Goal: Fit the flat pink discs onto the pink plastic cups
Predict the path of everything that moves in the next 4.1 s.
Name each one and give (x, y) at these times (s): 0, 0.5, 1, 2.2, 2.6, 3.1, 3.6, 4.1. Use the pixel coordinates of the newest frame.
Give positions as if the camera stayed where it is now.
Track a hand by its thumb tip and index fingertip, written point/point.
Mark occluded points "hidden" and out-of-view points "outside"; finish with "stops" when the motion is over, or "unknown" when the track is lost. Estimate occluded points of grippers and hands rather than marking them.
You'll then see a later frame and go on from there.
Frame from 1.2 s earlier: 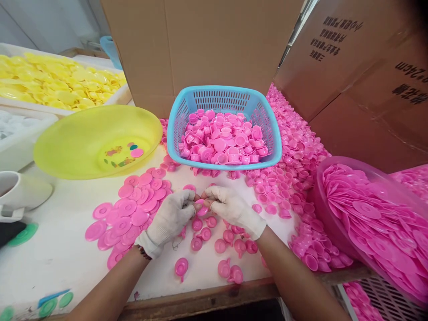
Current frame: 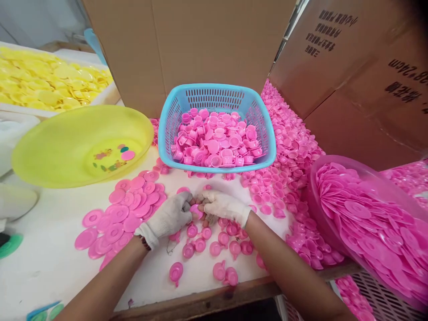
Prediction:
flat pink disc: (196, 210) (196, 213) (214, 133) hidden hidden hidden hidden hidden
flat pink disc: (183, 191) (183, 191) (183, 191) (194, 213) (192, 210) (191, 209) (201, 175) hidden
small pink cup: (192, 231) (192, 231) (192, 231) (194, 209) (194, 214) (194, 214) (201, 179) hidden
small pink cup: hidden hidden hidden (172, 241) (172, 241) (172, 241) (172, 241) (174, 228)
left hand: (195, 215)/(193, 209) (194, 215)/(194, 206) (186, 229)/(191, 224) (192, 205)/(192, 211) (191, 211)/(192, 209) (195, 212)/(193, 208) (170, 224)/(170, 218) (177, 230)/(179, 229)
right hand: (199, 212)/(195, 210) (194, 209)/(192, 210) (219, 180)/(212, 167) (198, 207)/(195, 206) (197, 208)/(196, 207) (197, 208)/(196, 205) (207, 193)/(205, 185) (176, 207)/(172, 210)

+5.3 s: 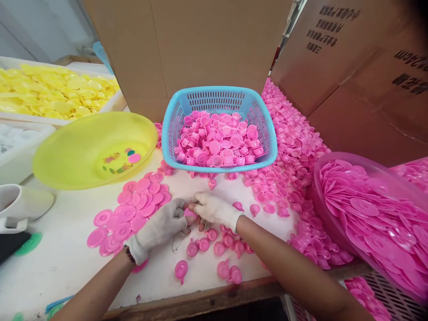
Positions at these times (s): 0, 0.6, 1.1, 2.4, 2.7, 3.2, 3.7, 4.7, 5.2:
flat pink disc: (190, 213) (190, 215) (191, 143) hidden hidden hidden hidden hidden hidden
small pink cup: (191, 218) (190, 219) (191, 148) hidden hidden hidden hidden hidden hidden
flat pink disc: hidden hidden hidden (179, 201) (191, 209) (194, 215) (194, 214) (192, 213) (209, 148)
small pink cup: (193, 249) (193, 249) (193, 249) (195, 221) (195, 218) (195, 221) (194, 218) (194, 220) hidden
left hand: (195, 215)/(192, 209) (194, 213)/(186, 212) (181, 241)/(181, 237) (192, 225)/(194, 225) (193, 216)/(194, 218) (199, 213)/(193, 218) (200, 215)/(192, 216) (199, 209)/(190, 212) (201, 242)/(208, 230)
right hand: (190, 207)/(191, 208) (193, 212)/(189, 209) (193, 185)/(185, 176) (178, 205)/(179, 197) (201, 205)/(197, 207) (200, 214)/(198, 213) (196, 210)/(193, 208) (199, 217)/(195, 211) (180, 195)/(174, 194)

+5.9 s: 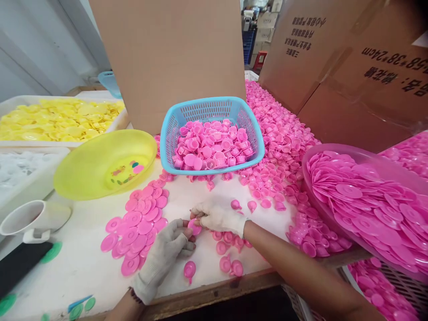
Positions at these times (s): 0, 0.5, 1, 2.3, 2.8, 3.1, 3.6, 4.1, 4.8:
flat pink disc: (195, 226) (193, 215) (193, 220) hidden hidden hidden hidden hidden hidden
small pink cup: (194, 231) (194, 220) (194, 223) hidden hidden hidden hidden hidden hidden
flat pink disc: hidden hidden hidden (171, 200) (194, 215) (192, 217) (194, 218) (192, 212) (196, 209)
small pink cup: (189, 270) (189, 270) (189, 270) (189, 244) (194, 221) (192, 213) (193, 214) (193, 216) (197, 212)
left hand: (195, 228)/(192, 228) (198, 216)/(190, 217) (200, 218)/(194, 215) (189, 247)/(188, 248) (200, 218)/(196, 216) (195, 208)/(190, 217) (197, 210)/(191, 214) (202, 217)/(189, 215) unknown
right hand: (198, 224)/(193, 222) (196, 218)/(193, 215) (192, 218)/(192, 215) (174, 204)/(169, 199) (197, 214)/(198, 212) (194, 214)/(195, 213) (194, 216)/(195, 212) (193, 214)/(192, 213) (198, 215)/(194, 211)

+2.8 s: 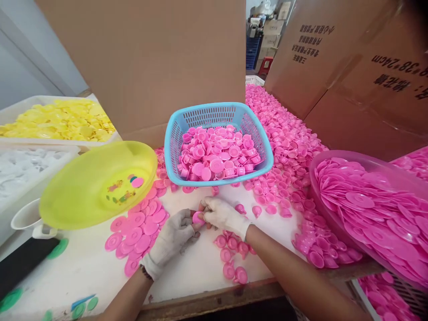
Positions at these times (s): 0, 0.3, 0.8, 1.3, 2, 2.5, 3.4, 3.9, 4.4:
flat pink disc: (198, 218) (196, 220) (197, 221) (196, 215) (200, 212) (197, 205) hidden hidden hidden
small pink cup: (198, 223) (196, 215) (197, 215) (197, 219) (200, 213) (198, 207) hidden hidden hidden
flat pink disc: hidden hidden hidden hidden hidden hidden (164, 223) (168, 224) (207, 214)
left hand: (204, 221)/(200, 218) (200, 210)/(194, 220) (201, 213)/(195, 216) (206, 220)/(193, 217) unknown
right hand: (201, 217)/(202, 214) (198, 217)/(199, 216) (197, 219)/(199, 215) (197, 217)/(196, 215) (202, 217)/(198, 213) (206, 213)/(201, 205) (228, 185)/(233, 164) unknown

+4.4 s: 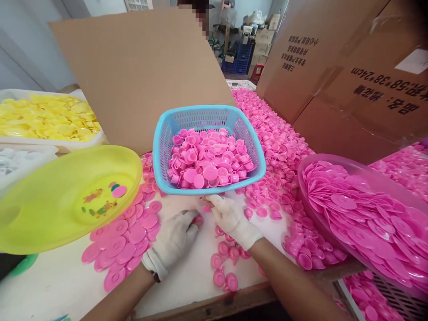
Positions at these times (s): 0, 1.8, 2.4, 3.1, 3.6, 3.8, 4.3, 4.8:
blue plastic basket: (208, 151) (208, 151) (208, 151) (208, 151) (211, 164) (209, 165) (199, 162) (183, 147)
flat pink disc: (197, 219) (195, 219) (193, 216) (194, 227) (219, 175) hidden hidden hidden
small pink cup: (207, 208) (196, 215) (193, 212) (195, 224) (219, 178) hidden hidden hidden
right hand: (212, 205)/(203, 202) (202, 218)/(193, 214) (199, 216)/(192, 215) (202, 226)/(198, 231) (228, 198)/(229, 175) (248, 182)/(248, 169) (245, 178)/(243, 182) unknown

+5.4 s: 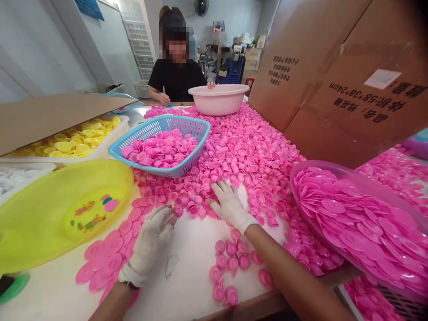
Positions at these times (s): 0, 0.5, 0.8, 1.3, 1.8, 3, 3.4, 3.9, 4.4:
flat pink disc: hidden (133, 256) (148, 237) (138, 240) (117, 199) (190, 245) (191, 245) hidden hidden
small pink cup: hidden (178, 234) (180, 236) (183, 239) (188, 254) (191, 250) (191, 250) hidden hidden
left hand: (172, 220)/(174, 213) (135, 256)/(139, 256) (144, 242)/(151, 238) (144, 239)/(140, 246) (127, 204)/(125, 207) (197, 240)/(189, 243) (198, 250)/(188, 246) (163, 224)/(164, 217) (152, 220)/(153, 222)
right hand: (210, 199)/(212, 185) (197, 230)/(192, 237) (190, 243)/(182, 248) (184, 241)/(175, 241) (185, 251)/(182, 248) (193, 249)/(191, 244) (192, 253)/(189, 246) (181, 185)/(178, 165) unknown

